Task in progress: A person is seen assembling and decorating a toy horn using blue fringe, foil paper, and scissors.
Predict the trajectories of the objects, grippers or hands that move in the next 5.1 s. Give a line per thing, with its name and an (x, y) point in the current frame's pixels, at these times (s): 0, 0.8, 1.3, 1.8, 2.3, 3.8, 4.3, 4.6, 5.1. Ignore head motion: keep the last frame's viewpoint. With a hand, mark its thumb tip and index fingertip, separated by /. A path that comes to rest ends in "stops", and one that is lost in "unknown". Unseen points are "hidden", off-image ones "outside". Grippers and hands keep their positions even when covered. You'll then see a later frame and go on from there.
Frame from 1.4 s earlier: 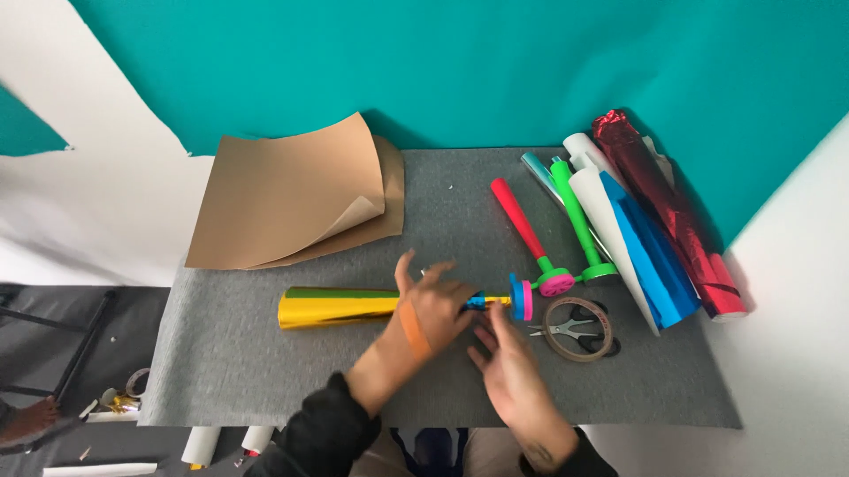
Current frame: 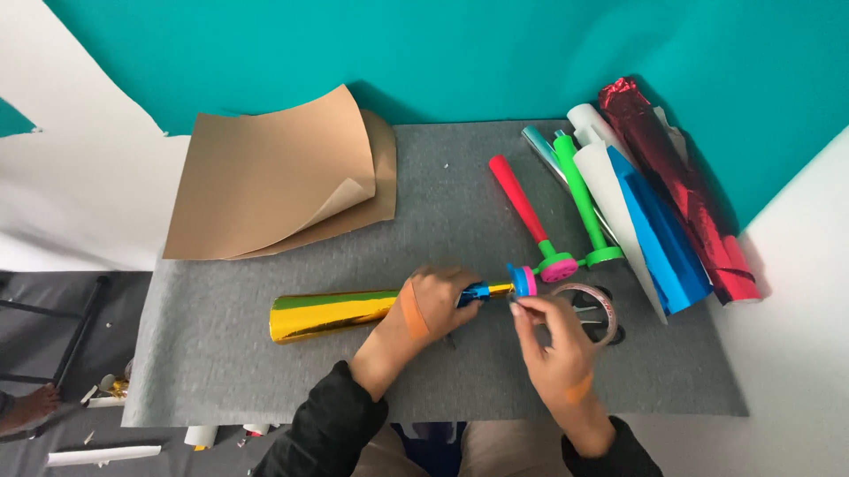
gold foil toy horn with blue fringe: (398, 305) (402, 307) (401, 307) (401, 308) (400, 307) (398, 293) (410, 280) (454, 244) (485, 272)
left hand: (479, 299)/(479, 283) (477, 312)/(474, 293) (477, 310)/(478, 292) (477, 309)/(483, 294) (473, 302)/(469, 297) (461, 296)/(470, 280) (467, 261)/(472, 250) (468, 161)/(465, 158) (467, 278)/(426, 185)
right hand: (517, 312)/(519, 303) (497, 284)/(502, 282) (490, 285)/(501, 291) (497, 298)/(493, 291) (508, 301)/(493, 301) (472, 329)/(480, 287) (485, 341)/(501, 288) (464, 356)/(468, 287) (497, 360)/(505, 307)

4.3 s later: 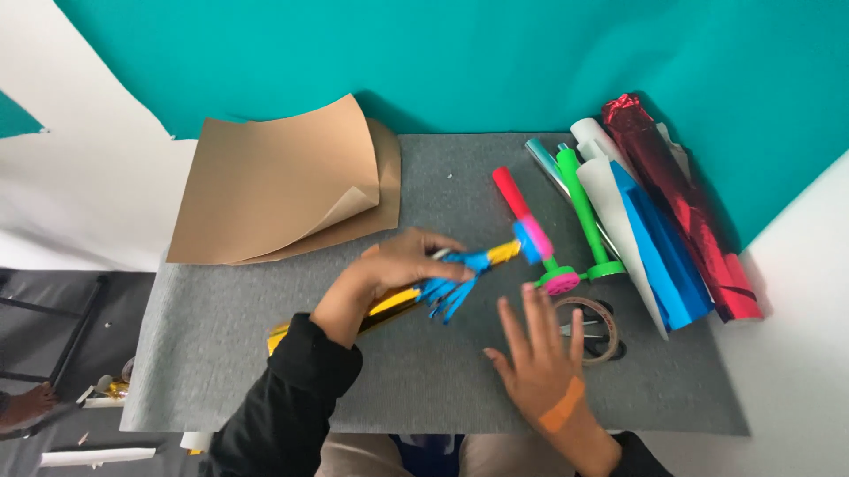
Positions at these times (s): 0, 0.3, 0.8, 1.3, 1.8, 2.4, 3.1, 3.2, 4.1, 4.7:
gold foil toy horn with blue fringe: (414, 291) (458, 256) (487, 284) (511, 284) (501, 292) (455, 213) (471, 160) (471, 159) (477, 155) (477, 155)
blue foil sheet with white back: (646, 248) (646, 248) (646, 248) (646, 248) (646, 248) (646, 248) (646, 248) (646, 248) (631, 239) (459, 361)
left hand: (471, 273)/(475, 261) (473, 174)/(470, 170) (470, 289)/(430, 196) (396, 229)/(382, 202) (392, 209)/(388, 197) (349, 217)/(350, 191) (384, 224)/(387, 196) (384, 224)/(386, 194) (423, 272)/(429, 256) (422, 401)/(419, 398)
right hand: (486, 353)/(503, 300) (466, 368)/(470, 298) (499, 372)/(507, 319) (551, 374)/(569, 325) (573, 360)/(565, 326) (537, 230)/(524, 191) (532, 172)/(520, 143) (527, 173)/(516, 135) (648, 296)/(651, 287) (491, 420)/(490, 407)

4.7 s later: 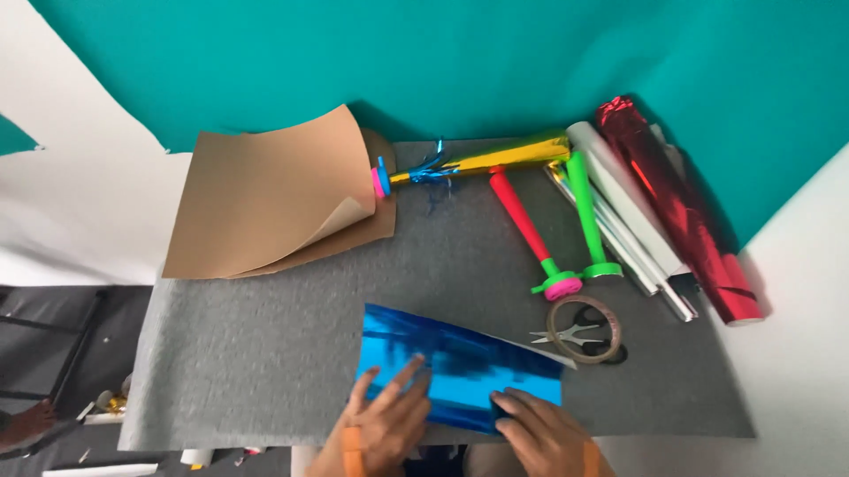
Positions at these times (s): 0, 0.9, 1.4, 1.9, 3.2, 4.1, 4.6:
blue foil sheet with white back: (460, 371) (438, 357) (443, 360) (447, 364) (442, 351) (439, 351) (440, 359)
left hand: (423, 413)/(420, 411) (349, 354)/(337, 359) (346, 337)/(341, 352) (350, 341)/(338, 354) (388, 365)/(363, 334) (388, 363)/(355, 335) (288, 355)/(274, 325)
right hand: (494, 432)/(493, 418) (525, 354)/(536, 364) (522, 350)/(536, 362) (525, 355)/(539, 364) (481, 366)/(501, 353) (503, 370)/(526, 359) (527, 368)/(533, 362)

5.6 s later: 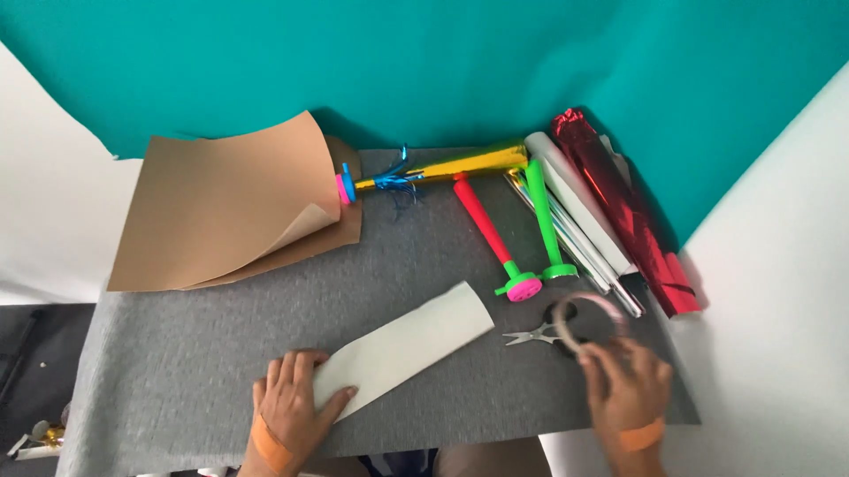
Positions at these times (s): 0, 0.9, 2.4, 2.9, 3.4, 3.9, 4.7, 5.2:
blue foil sheet with white back: (402, 348) (402, 342) (385, 326) (413, 331) (415, 329) (417, 329) (423, 332) (400, 332)
roll of clear tape: (592, 326) (621, 326) stops
black-handled scissors: (545, 333) (523, 402) outside outside outside outside (477, 475) (483, 459)
left hand: (356, 390)/(323, 364) (357, 409)/(335, 407) (410, 405)/(414, 390) (425, 420)/(425, 430) (425, 421)/(420, 442) (422, 422)/(423, 427) (425, 428)/(420, 394) (416, 402)/(400, 393)
right hand: (585, 359)/(586, 348) (532, 425)/(521, 372) outside outside outside outside outside/(463, 432) (457, 457)/(463, 427)

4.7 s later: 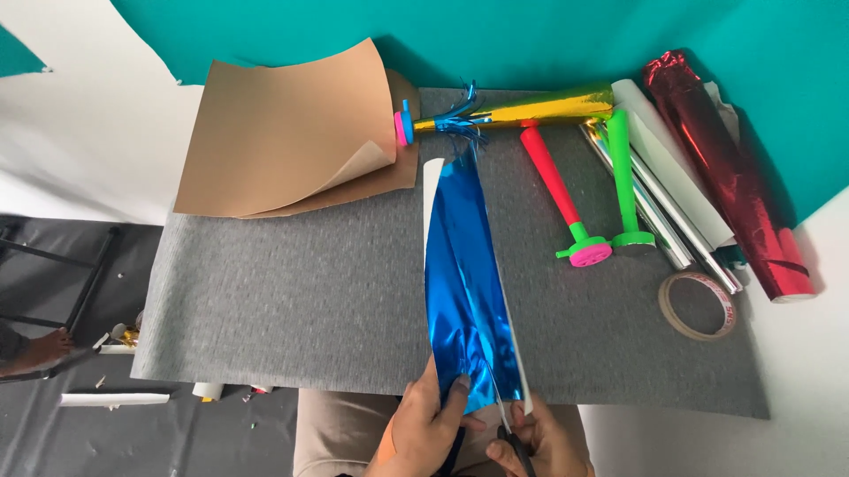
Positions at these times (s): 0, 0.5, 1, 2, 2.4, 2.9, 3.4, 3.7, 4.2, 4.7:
blue foil sheet with white back: (471, 285) (447, 281) (473, 279) (490, 275) (482, 270) (493, 270) (488, 270) (509, 288) (525, 298) (515, 293)
black-handled scissors: (508, 429) (519, 417) (519, 417) (518, 393) (511, 415) stops
left hand: (464, 378)/(461, 345) (458, 352)/(441, 342) (466, 360)/(453, 345) (449, 359)/(424, 303) (432, 349)/(423, 305) (444, 346)/(436, 360) (443, 353)/(428, 369) (456, 364)/(452, 353) (461, 373)/(462, 350) (462, 370)/(455, 362)
right hand: (490, 437)/(496, 387) (493, 410)/(499, 383) (499, 419)/(504, 371) (499, 398)/(522, 402) (500, 417)/(507, 423) (496, 429)/(510, 424) (491, 425)/(511, 422) (490, 423)/(514, 415) stops

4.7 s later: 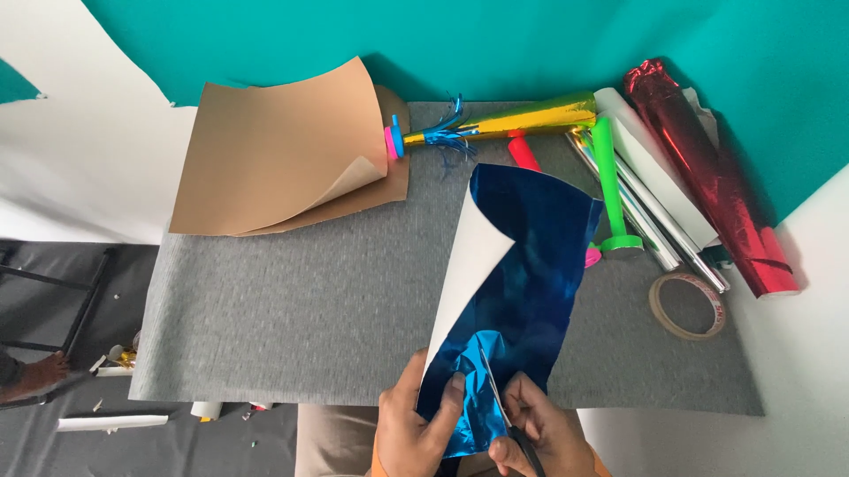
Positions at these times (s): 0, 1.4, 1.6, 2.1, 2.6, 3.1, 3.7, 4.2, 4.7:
blue foil sheet with white back: (507, 302) (482, 325) (480, 325) (499, 330) (501, 330) (483, 355) (484, 355) (500, 356) (503, 353)
left hand: (458, 380)/(451, 373) (435, 371)/(431, 386) (434, 370)/(430, 392) (447, 375)/(433, 403) (453, 382)/(438, 401) (434, 369)/(433, 380) (438, 367)/(436, 386) (447, 371)/(447, 385) (447, 369)/(448, 380)
right hand: (486, 436)/(515, 423) (487, 453)/(519, 437) (480, 453)/(520, 443) (498, 454)/(522, 436) (484, 444)/(528, 439) (498, 463)/(525, 443) stops

